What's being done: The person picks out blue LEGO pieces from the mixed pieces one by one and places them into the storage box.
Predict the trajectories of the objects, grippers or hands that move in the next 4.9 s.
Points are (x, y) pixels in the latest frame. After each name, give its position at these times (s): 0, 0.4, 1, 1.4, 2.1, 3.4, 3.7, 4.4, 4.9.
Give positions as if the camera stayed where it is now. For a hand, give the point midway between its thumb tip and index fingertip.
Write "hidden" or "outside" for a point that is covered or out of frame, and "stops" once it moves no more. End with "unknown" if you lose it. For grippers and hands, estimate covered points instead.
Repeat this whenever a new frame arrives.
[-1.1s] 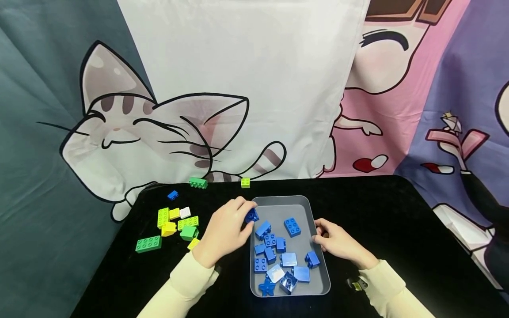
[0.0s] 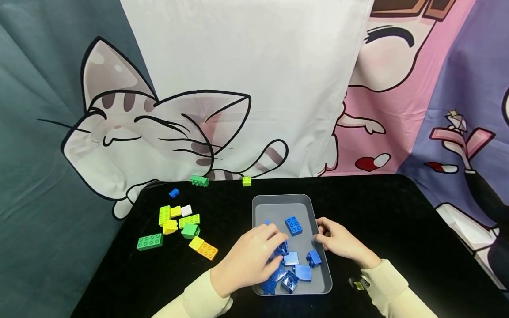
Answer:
blue square LEGO brick: (282, 249) (291, 266) stops
small blue LEGO brick: (174, 193) (174, 193) (174, 193) (174, 193) (174, 193) (175, 192) (173, 192) (210, 196) (239, 216)
left hand: (285, 250) (295, 256) (292, 253) (268, 234) (215, 195) (173, 196) (174, 193) (212, 196) (244, 216)

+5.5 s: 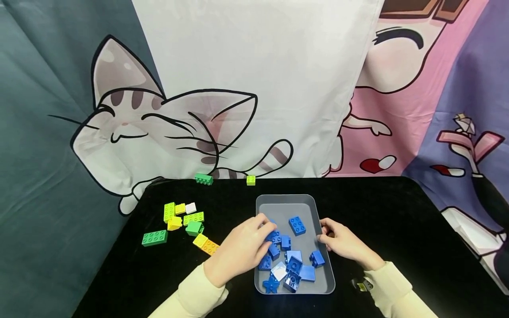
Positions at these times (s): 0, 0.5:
small blue LEGO brick: (270, 237) (281, 248)
left hand: (274, 237) (287, 246)

